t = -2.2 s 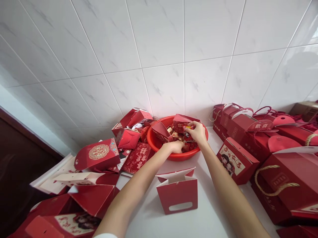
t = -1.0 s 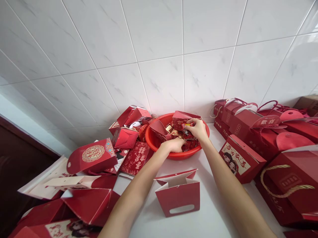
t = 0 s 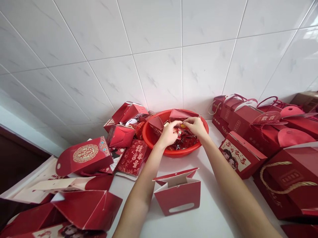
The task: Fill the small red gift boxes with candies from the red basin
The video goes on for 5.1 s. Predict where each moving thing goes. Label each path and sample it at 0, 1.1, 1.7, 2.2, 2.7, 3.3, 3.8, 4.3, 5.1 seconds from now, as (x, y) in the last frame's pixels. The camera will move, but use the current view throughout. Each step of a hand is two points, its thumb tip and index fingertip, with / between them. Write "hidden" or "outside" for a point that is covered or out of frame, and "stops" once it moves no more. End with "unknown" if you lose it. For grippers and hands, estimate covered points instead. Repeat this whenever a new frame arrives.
small yellow wrapped candy: (183, 126) (186, 121) (185, 122) (184, 123) (182, 124) (183, 124) (182, 125) (181, 124) (169, 128)
left hand: (173, 133)/(184, 123) (178, 150)/(183, 151) (181, 150)/(184, 151) (186, 147)/(192, 149) (185, 149)/(185, 147) (182, 140)/(181, 138) (183, 127)/(186, 126) (179, 124)/(181, 125) (171, 153)/(174, 152)
right hand: (185, 124)/(182, 125) (187, 120)/(185, 118) (186, 122)/(184, 120) (186, 123)/(183, 121) (185, 123)/(182, 120) (184, 123)/(182, 121) (183, 124)/(182, 124) (182, 125)/(182, 122) (181, 128)/(179, 126)

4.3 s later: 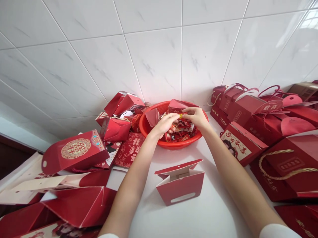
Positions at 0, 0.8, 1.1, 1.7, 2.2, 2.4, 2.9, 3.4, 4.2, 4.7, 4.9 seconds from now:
red gift box with oval window: (180, 185) (180, 185) (180, 185) (180, 185) (180, 185) (180, 185) (180, 185) (180, 185) (177, 162) (181, 160) (182, 161)
small yellow wrapped candy: (181, 116) (168, 120) (168, 120) hidden hidden hidden hidden hidden hidden hidden hidden
white and red snack packet: hidden hidden hidden (184, 121) (185, 113) (187, 111) (199, 111) (195, 130) (178, 140) hidden hidden
handful of red wrapped candies: hidden hidden hidden (169, 124) (166, 120) (165, 119) (161, 139) (157, 153) (152, 130) (172, 135) (173, 137)
left hand: (178, 116)/(181, 116) (170, 145)/(173, 144) (170, 140)/(174, 141) (174, 119)/(172, 120) (168, 110)/(169, 111) (169, 106)/(171, 109) (182, 148)/(185, 146) (169, 163)/(166, 173) (167, 131)/(172, 133) (178, 143)/(183, 137) (181, 148)/(180, 138)
right hand: (182, 116)/(182, 114) (180, 120)/(178, 118) (183, 129)/(184, 126) (187, 118)/(181, 115) (186, 108)/(185, 106) (187, 104)/(185, 96) (200, 103)/(195, 100) (201, 131)/(191, 117) (183, 137)/(175, 138) (181, 142)/(185, 139) (181, 146)/(182, 139)

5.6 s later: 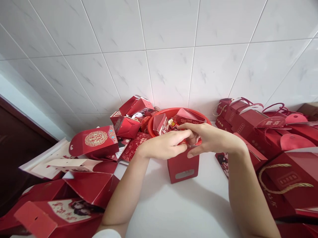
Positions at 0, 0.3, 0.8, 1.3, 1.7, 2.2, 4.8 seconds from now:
red gift box with oval window: (183, 164) (183, 163) (182, 160) (184, 176) (182, 166) (171, 158) hidden
red gift box with wedding couple picture: (160, 124) (160, 124) (160, 124) (160, 124) (160, 124) (160, 124) (154, 111)
left hand: (188, 145)/(195, 149) (181, 147)/(194, 152) (178, 145)/(183, 145) (176, 159)/(182, 160) (168, 145)/(181, 138) (170, 134)/(167, 136) (125, 125)/(110, 104)
right hand: (188, 155)/(184, 141) (190, 153)/(178, 139) (188, 148)/(179, 135) (188, 131)/(186, 131) (188, 150)/(184, 140) (180, 146)/(186, 145) (163, 102)/(161, 104)

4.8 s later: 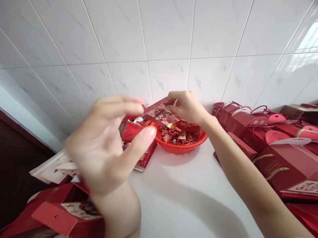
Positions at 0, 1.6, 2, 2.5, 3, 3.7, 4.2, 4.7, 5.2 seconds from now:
red gift box with wedding couple picture: (161, 114) (177, 158) stops
red and orange wrapped candy: hidden hidden (184, 135) (185, 126) (183, 130) (185, 130) (184, 130) (184, 127) (186, 123)
left hand: (150, 122)/(143, 107) (184, 136)/(184, 134) (182, 136)/(179, 140) (174, 147)/(176, 147) unknown

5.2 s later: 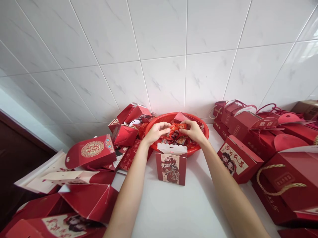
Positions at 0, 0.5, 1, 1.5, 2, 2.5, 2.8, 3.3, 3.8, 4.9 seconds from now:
red and orange wrapped candy: (182, 126) (180, 126) (181, 125) (179, 125) (180, 120) (176, 121) (178, 121) (180, 119) (194, 115) (195, 115)
bright red wrapped candy: (172, 129) (172, 130) (171, 129) (170, 128) (167, 121) (167, 122) (168, 125) (171, 123) hidden hidden
left hand: (172, 130)/(171, 128) (172, 130)/(171, 128) (173, 129)/(173, 129) (170, 125)/(170, 124) (167, 117)/(167, 117) (166, 115)/(165, 116) (168, 116)/(166, 115) (171, 117)/(170, 115) (168, 149)/(174, 145) (181, 131)/(179, 130)
right hand: (179, 129)/(180, 128) (177, 129)/(177, 129) (180, 131)/(177, 122) (175, 126)/(176, 124) (178, 118)/(178, 116) (173, 122)/(174, 120) (174, 121)/(175, 118) (179, 118)/(179, 116) (191, 112)/(192, 109) (192, 113)/(194, 110)

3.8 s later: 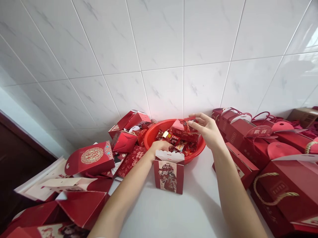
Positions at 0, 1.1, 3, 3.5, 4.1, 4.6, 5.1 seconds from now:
red gift box with gold floral pattern: (185, 132) (185, 132) (183, 139) (183, 141) (180, 142) stops
red and orange wrapped candy: (190, 123) (191, 124) (193, 122) (192, 122) (196, 121) stops
left hand: (166, 156)/(173, 151) (178, 139)/(177, 137) (165, 141)/(166, 140) (167, 144)/(167, 141) (169, 129)/(170, 125) (166, 117)/(165, 123) (169, 120)/(164, 124)
right hand: (187, 121)/(189, 117) (188, 122)/(190, 118) (191, 117)/(192, 116) (190, 118)/(191, 117) (193, 118)/(195, 116) stops

